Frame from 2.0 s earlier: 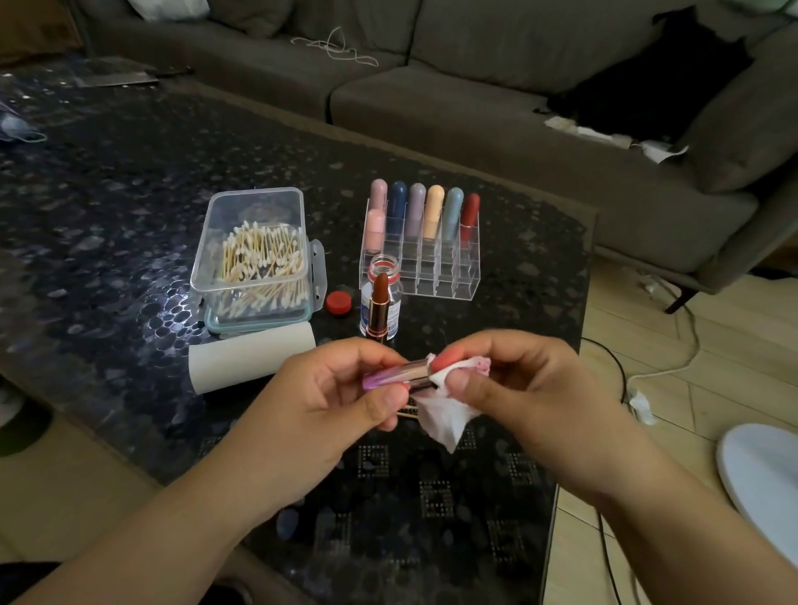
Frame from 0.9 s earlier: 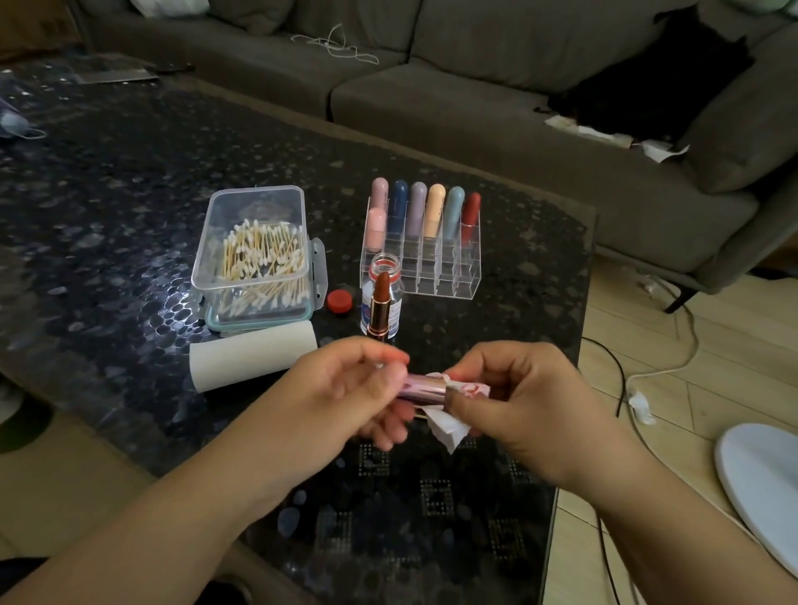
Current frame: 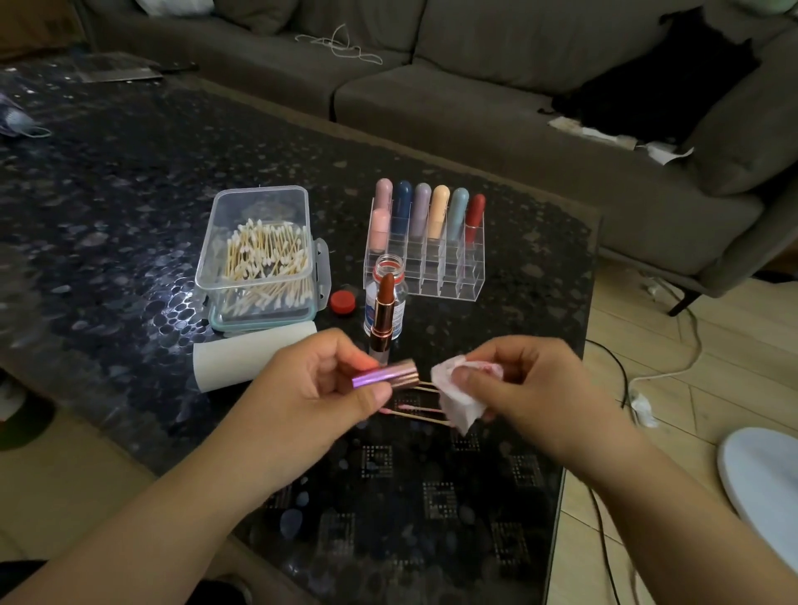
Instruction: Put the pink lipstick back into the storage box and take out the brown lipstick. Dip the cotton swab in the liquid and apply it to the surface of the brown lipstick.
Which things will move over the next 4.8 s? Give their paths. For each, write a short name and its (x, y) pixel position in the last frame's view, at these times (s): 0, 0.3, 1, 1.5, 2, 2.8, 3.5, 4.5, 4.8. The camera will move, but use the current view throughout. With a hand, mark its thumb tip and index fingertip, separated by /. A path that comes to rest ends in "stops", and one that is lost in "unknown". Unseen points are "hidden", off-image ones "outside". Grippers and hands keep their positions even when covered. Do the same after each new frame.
metallic purple-pink lipstick cap: (385, 377) (344, 377) (345, 379) (352, 374) stops
crumpled stained tissue: (459, 392) (464, 340) (456, 340) stops
small clear bottle: (385, 298) (385, 298) (385, 298) (385, 298) (385, 298) (385, 298) (381, 292) (384, 271) (385, 271)
wooden cotton swab: hidden (442, 385) (442, 385) (432, 382) (468, 326) (410, 252) (469, 233) hidden hidden
left hand: (390, 391)/(386, 379) (348, 391)/(343, 371) (348, 392)/(352, 369) (345, 400)/(350, 368) (335, 377)/(336, 341) (367, 307)/(370, 261) (393, 303)/(393, 262) (392, 282)/(392, 237) (393, 280)/(395, 237)
right hand: (452, 373)/(450, 378) (467, 332)/(471, 331) (478, 321)/(466, 308) (436, 363)/(427, 368) (457, 335)/(458, 331) (415, 237)/(400, 236) (485, 239)/(471, 231) (416, 259)/(403, 257) (423, 267)/(404, 261)

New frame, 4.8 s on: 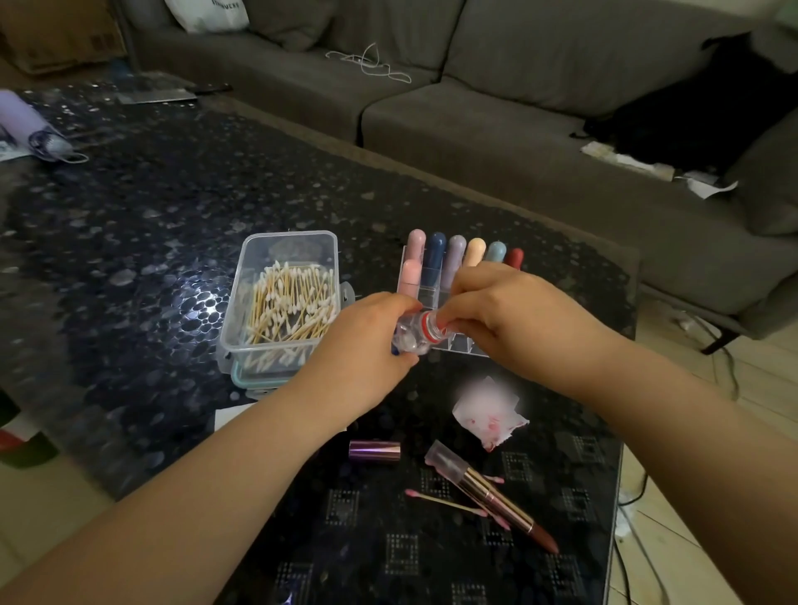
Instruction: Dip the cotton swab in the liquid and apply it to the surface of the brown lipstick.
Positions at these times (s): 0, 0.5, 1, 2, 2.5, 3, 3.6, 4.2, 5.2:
brown lipstick in gold tube: (489, 494) (489, 494) (489, 494) (531, 476) (484, 350) (489, 343) (490, 346) (495, 345) (501, 350)
small clear bottle: (415, 332) (418, 334) (418, 351) (418, 343) stops
wooden cotton swab: hidden hidden (469, 305) (649, 351) (555, 340) (550, 330) (550, 331) (551, 335) (564, 340)
left hand: (426, 349)/(430, 302) (422, 349)/(431, 300) (432, 366)/(427, 323) (492, 465)/(509, 446) (470, 364)/(497, 382) (480, 362)/(500, 364) (473, 376)/(498, 372) (489, 383)/(499, 371) (490, 390)/(502, 373)
right hand: (458, 338)/(439, 331) (448, 336)/(430, 326) (490, 297)/(474, 291) (669, 366)/(671, 359) (580, 357)/(571, 333) (584, 345)/(563, 325) (580, 342)/(558, 322) (569, 354)/(556, 340) (568, 352)/(560, 340)

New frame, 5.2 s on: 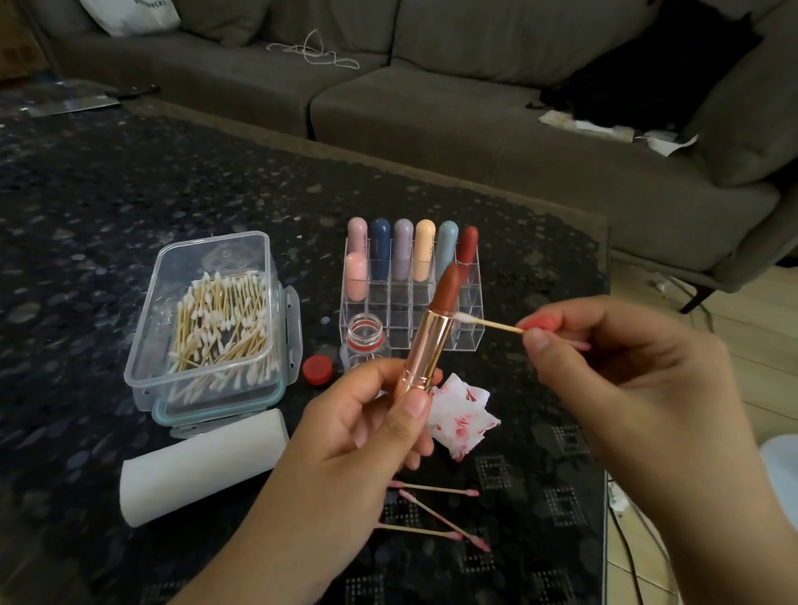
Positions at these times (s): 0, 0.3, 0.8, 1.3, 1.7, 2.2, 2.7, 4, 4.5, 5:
brown lipstick in gold tube: (424, 358) (425, 363) (428, 367) (430, 362) (430, 368) (435, 373) stops
wooden cotton swab: (516, 329) (511, 333) (517, 336) (517, 333) (518, 333) (525, 334) (529, 332) (519, 334) (510, 347) (502, 370)
left hand: (428, 406)/(450, 377) (418, 399)/(464, 373) (435, 415)/(438, 412) (427, 406)/(456, 406) (433, 406)/(465, 402) (437, 431)/(443, 424) (427, 412)/(472, 404) (427, 414)/(458, 419) (437, 416)/(454, 423) (431, 414)/(459, 407)
right hand: (522, 344)/(510, 331) (509, 349)/(503, 336) (522, 352)/(503, 336) (520, 348)/(513, 344) (519, 347)/(512, 344) (525, 346)/(520, 346) (542, 344)/(524, 347) (525, 354)/(512, 356) (519, 363)/(505, 368) (506, 376)/(498, 384)

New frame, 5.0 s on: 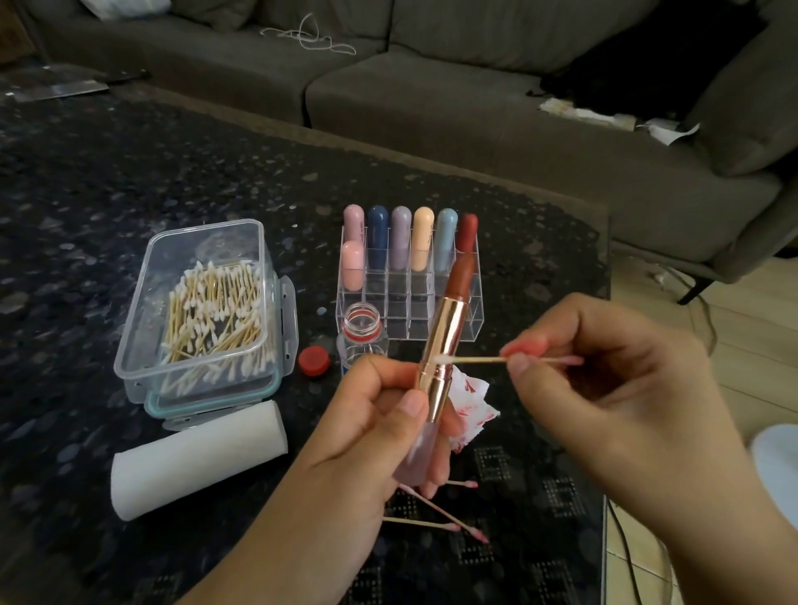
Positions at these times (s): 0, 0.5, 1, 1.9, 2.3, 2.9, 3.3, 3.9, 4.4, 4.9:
wooden cotton swab: (505, 359) (495, 360) (512, 322) (507, 341) (513, 354) (518, 322) (509, 345) (515, 333) (506, 350) (494, 369)
left hand: (431, 406)/(460, 398) (463, 433)/(464, 377) (450, 408)/(465, 388) (448, 426)/(446, 377) (474, 435)/(458, 392) (422, 404)/(456, 393) (422, 402)/(463, 405) (432, 396)/(465, 395) (433, 396)/(454, 390) (432, 416)/(440, 399)
right hand: (509, 366)/(500, 374) (503, 369)/(502, 378) (501, 337)/(507, 344) (514, 352)/(504, 362) (517, 361)/(514, 372) (523, 340)/(517, 349) (512, 359)/(512, 372) (522, 350)/(515, 361) (515, 363)/(515, 376) (499, 377)/(502, 392)

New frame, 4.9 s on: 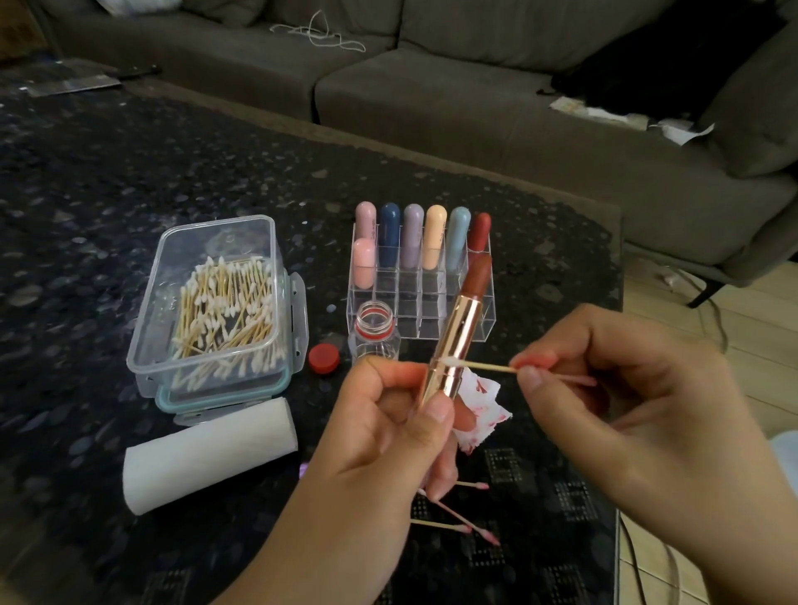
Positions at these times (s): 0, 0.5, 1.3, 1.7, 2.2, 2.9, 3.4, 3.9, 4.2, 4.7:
brown lipstick in gold tube: (448, 363) (442, 362) (444, 360) (448, 362) (435, 360) (427, 346) (433, 357) (433, 362) (437, 362) (438, 357)
left hand: (451, 417)/(458, 399) (438, 393)/(462, 399) (452, 405)/(464, 386) (456, 413)/(464, 391) (465, 416)/(468, 390) (446, 403)/(457, 367) (463, 421)/(457, 404) (468, 421)/(454, 404) (447, 417)/(454, 405) (436, 405)/(464, 383)
right hand: (520, 379)/(522, 394) (527, 381)/(527, 393) (523, 381)/(524, 391) (527, 382)/(524, 390) (522, 384)/(526, 396) (523, 378)/(525, 392) (517, 371)/(519, 386) (505, 387)/(506, 398) (509, 384)/(515, 395) (528, 370)/(524, 387)

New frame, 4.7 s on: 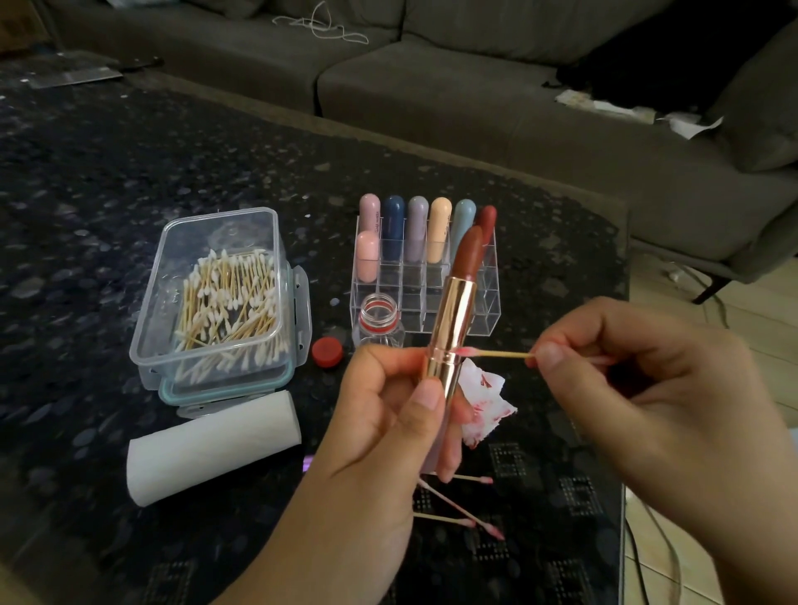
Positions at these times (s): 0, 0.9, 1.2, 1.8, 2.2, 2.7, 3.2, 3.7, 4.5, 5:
wooden cotton swab: (530, 355) (502, 356) (529, 332) (514, 357) (528, 317) (518, 372) (510, 363) (528, 371) (497, 383) (521, 373)
left hand: (444, 398)/(472, 376) (457, 405)/(461, 375) (474, 416)/(485, 372) (435, 397)/(483, 375) (457, 407)/(494, 386) (463, 404)/(488, 382) (452, 401)/(458, 387) (449, 402)/(471, 382) (443, 396)/(459, 390) (441, 386)/(491, 385)
right hand: (538, 363)/(533, 380) (505, 368)/(505, 393) (534, 347)/(529, 371) (519, 357)/(514, 384) (535, 336)/(521, 349) (517, 375)/(523, 402) (507, 377)/(514, 398) (524, 381)/(533, 398) (500, 396)/(510, 423) (518, 380)/(522, 399)

